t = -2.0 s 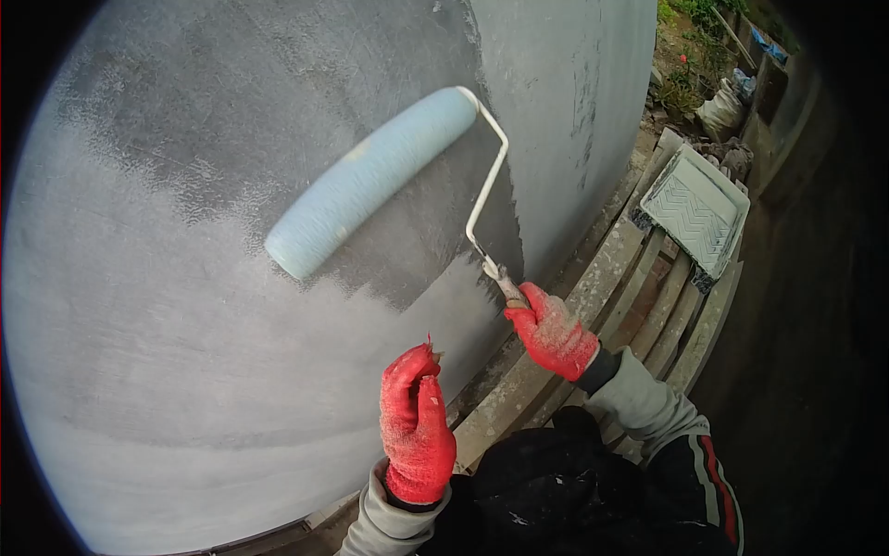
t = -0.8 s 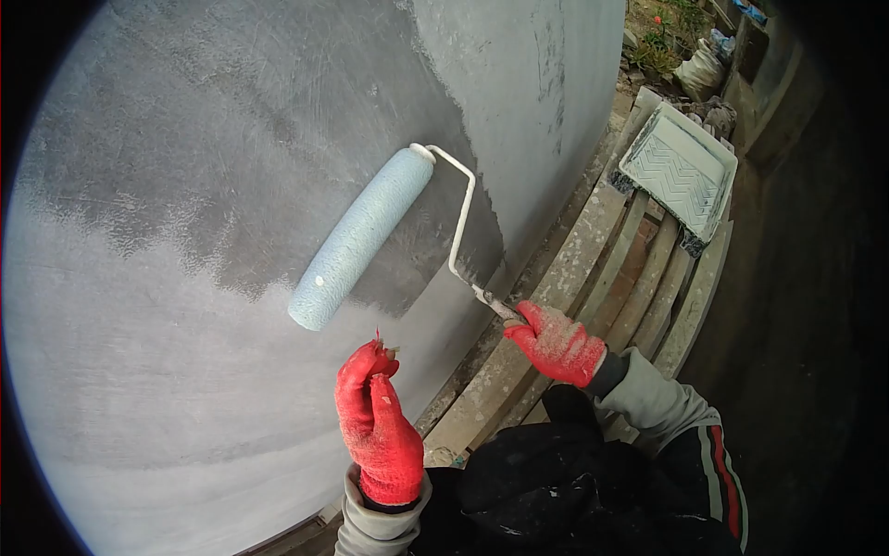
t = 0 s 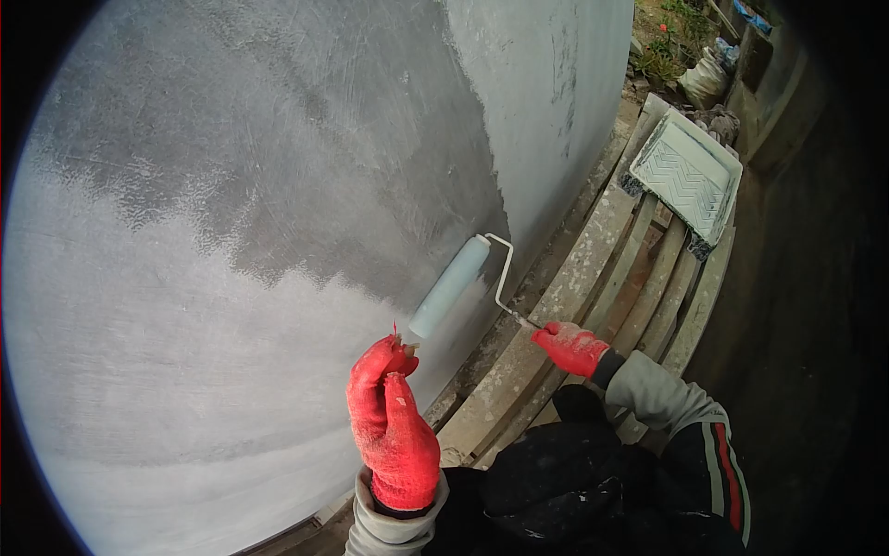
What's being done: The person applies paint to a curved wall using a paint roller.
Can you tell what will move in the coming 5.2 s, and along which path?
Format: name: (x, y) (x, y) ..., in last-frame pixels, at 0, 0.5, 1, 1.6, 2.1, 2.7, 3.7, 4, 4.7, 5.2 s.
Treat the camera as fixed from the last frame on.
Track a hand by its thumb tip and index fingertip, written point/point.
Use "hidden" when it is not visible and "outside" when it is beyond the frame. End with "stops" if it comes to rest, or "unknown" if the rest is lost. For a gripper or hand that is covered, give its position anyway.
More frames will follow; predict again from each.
paint roller with light blue sleeve: (449, 288) (423, 283) (435, 297) (474, 273) (464, 232) (480, 264) (494, 274) (489, 243) (486, 280) (469, 288)
left hand: (394, 380)/(386, 346) (306, 419)/(296, 381) (315, 404)/(321, 376) (372, 361)/(384, 356) (426, 319)/(437, 322) (455, 329)/(469, 330) (454, 344)/(468, 347) (466, 332)/(478, 335) (472, 342)/(486, 342) (461, 340)/(475, 343)
right hand: (536, 334)/(549, 341) (536, 345)/(542, 350) (535, 341)/(543, 353) (555, 302)/(565, 311) (578, 289)/(581, 290) (546, 295)/(554, 297) (523, 279)/(521, 277) (558, 254)/(553, 249) (558, 282)/(556, 280) (521, 310)/(516, 305)

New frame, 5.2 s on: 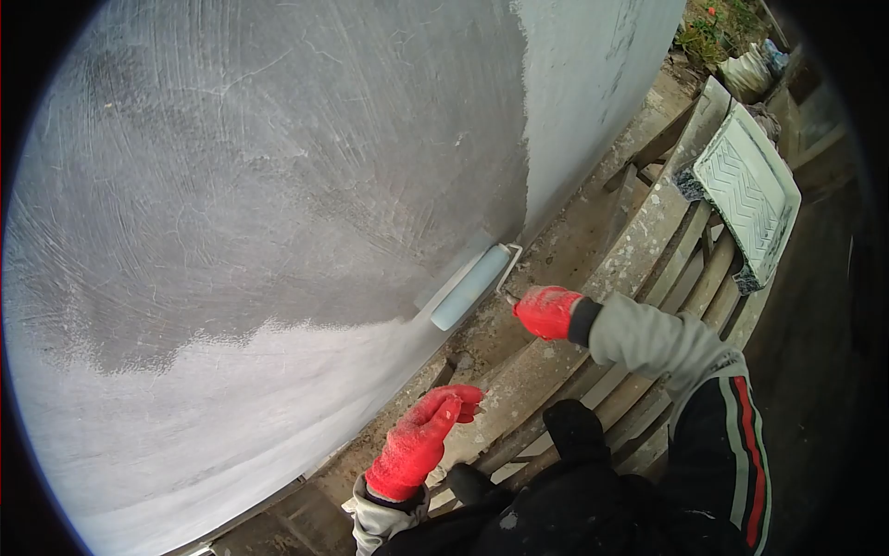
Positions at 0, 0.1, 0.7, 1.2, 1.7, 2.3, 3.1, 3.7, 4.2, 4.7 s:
paint roller with light blue sleeve: (471, 286) (466, 282) (464, 281) (448, 281) (469, 291) (481, 294) (471, 277) (433, 247) (482, 281) (479, 283)
left hand: (453, 400)/(472, 394) (458, 399)/(477, 393) (465, 409)/(487, 405) (468, 414)/(490, 411) (476, 416)/(497, 414) (465, 416)/(486, 414) (472, 398)/(492, 401) (475, 412)/(492, 414) (481, 414)/(501, 414) (472, 404)/(492, 406)
right hand: (534, 325)/(528, 316) (551, 338)/(545, 329) (552, 358)/(552, 340) (571, 385)/(564, 360) (512, 335)/(513, 330) (550, 333)/(542, 326) (561, 340)/(551, 330) (593, 404)/(591, 354) (519, 317)/(521, 311) (500, 313)/(498, 308)

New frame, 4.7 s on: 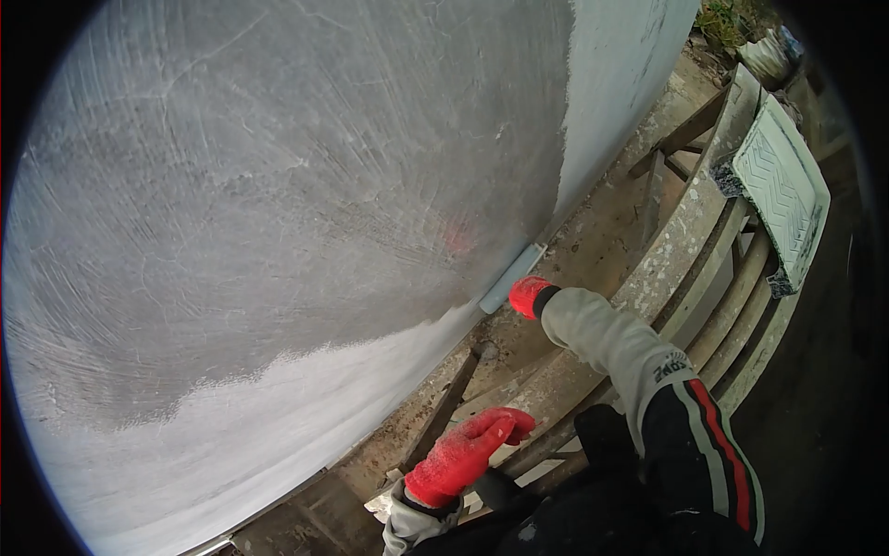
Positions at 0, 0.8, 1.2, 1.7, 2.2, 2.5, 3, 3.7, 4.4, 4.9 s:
paint roller with light blue sleeve: (508, 278) (507, 281) (506, 282) (507, 280) (478, 306) (187, 307) hidden hidden (419, 188) (564, 295)
left hand: (507, 423)/(527, 422) (501, 419)/(523, 419) (513, 418)/(534, 420) (497, 428)/(517, 425) (439, 507)/(459, 481) outside outside outside outside outside
right hand: (531, 310)/(529, 305) (517, 312)/(519, 305) (536, 305)/(535, 299) (545, 303)/(545, 300) (691, 460)/(668, 437) outside/(748, 481) unknown

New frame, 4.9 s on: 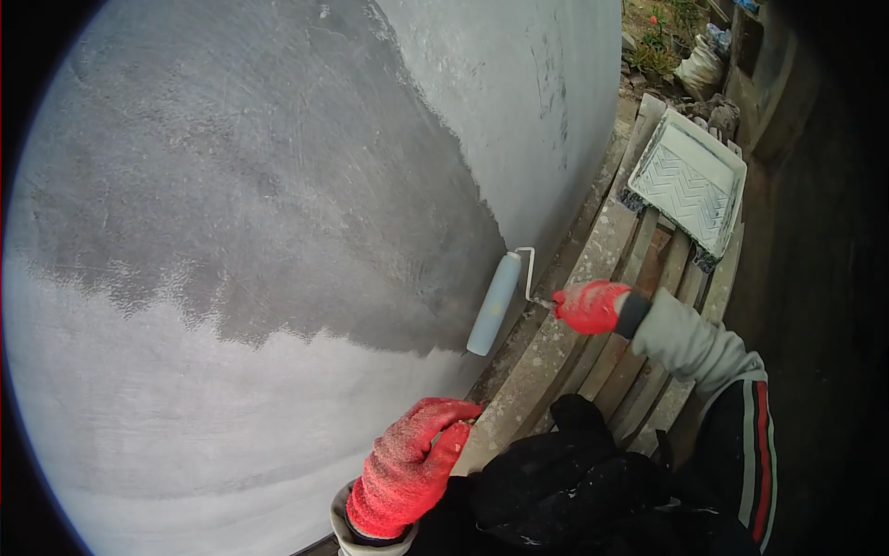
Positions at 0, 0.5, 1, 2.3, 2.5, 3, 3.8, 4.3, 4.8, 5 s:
paint roller with light blue sleeve: (495, 303) (508, 320) (506, 292) hidden hidden hidden hidden hidden hidden hidden
left hand: (464, 426)/(473, 413) (438, 382)/(443, 377) (458, 347)/(459, 343) unknown
right hand: (565, 315)/(562, 308) (521, 305)/(523, 304) (522, 298)/(524, 299) unknown

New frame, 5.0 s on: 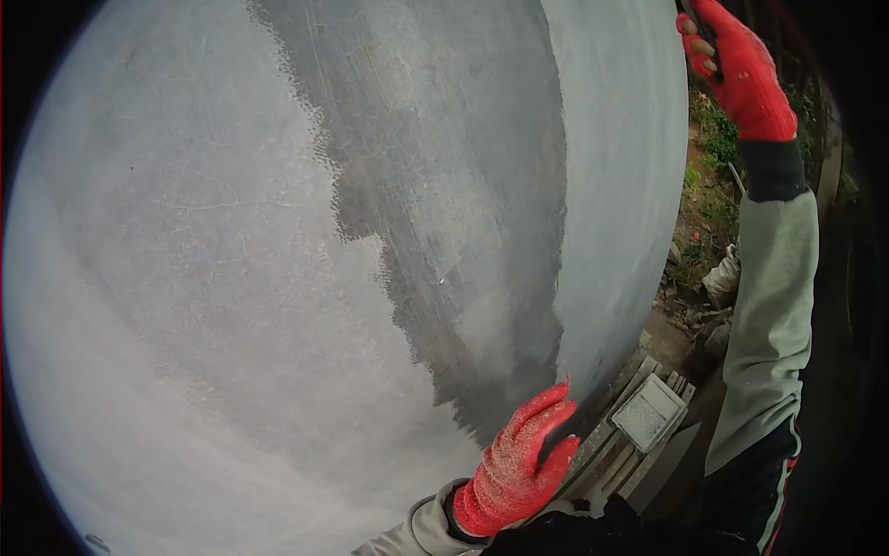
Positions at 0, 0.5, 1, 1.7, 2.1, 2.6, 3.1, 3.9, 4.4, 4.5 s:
paint roller with light blue sleeve: (699, 25) (610, 333) (546, 452) (530, 468) (529, 469) (526, 464) (527, 457) (527, 383) (500, 233) (494, 172)
left hand: (566, 443)/(572, 403) (567, 486)/(575, 464) (585, 481)/(588, 466) (524, 478)/(524, 473) (511, 485)/(511, 481) (514, 481)/(515, 479) (535, 475)/(535, 472) (605, 458)/(608, 439) (613, 426)/(618, 392) (608, 418)/(616, 380)
right hand: (702, 6)/(688, 7) (659, 444)/(658, 426) (568, 475)/(571, 476) (532, 478)/(533, 480) (530, 476)/(531, 477) (530, 475)/(531, 474) (538, 471)/(540, 472) (609, 437)/(602, 421) (626, 379)/(616, 348) (637, 346)/(624, 305)

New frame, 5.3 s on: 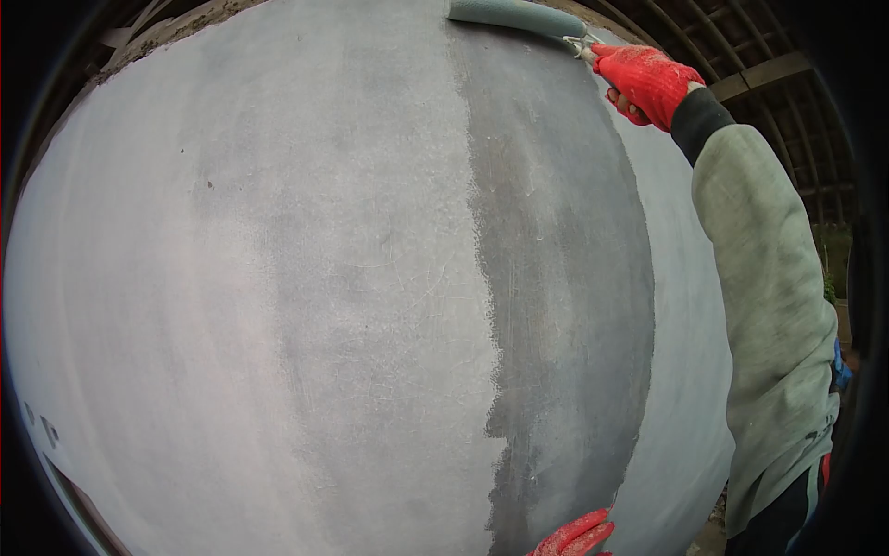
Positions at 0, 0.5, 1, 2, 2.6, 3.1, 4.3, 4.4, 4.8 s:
paint roller with light blue sleeve: (517, 15) outside (527, 6) (521, 17) (524, 305) outside outside outside outside
left hand: outside/(610, 525) outside/(576, 536) outside outside outside outside outside outside outside
right hand: (597, 63)/(594, 70) (564, 32)/(568, 38) (590, 37)/(591, 46) (598, 48)/(596, 58) (659, 515)/(648, 505) outside outside outside outside

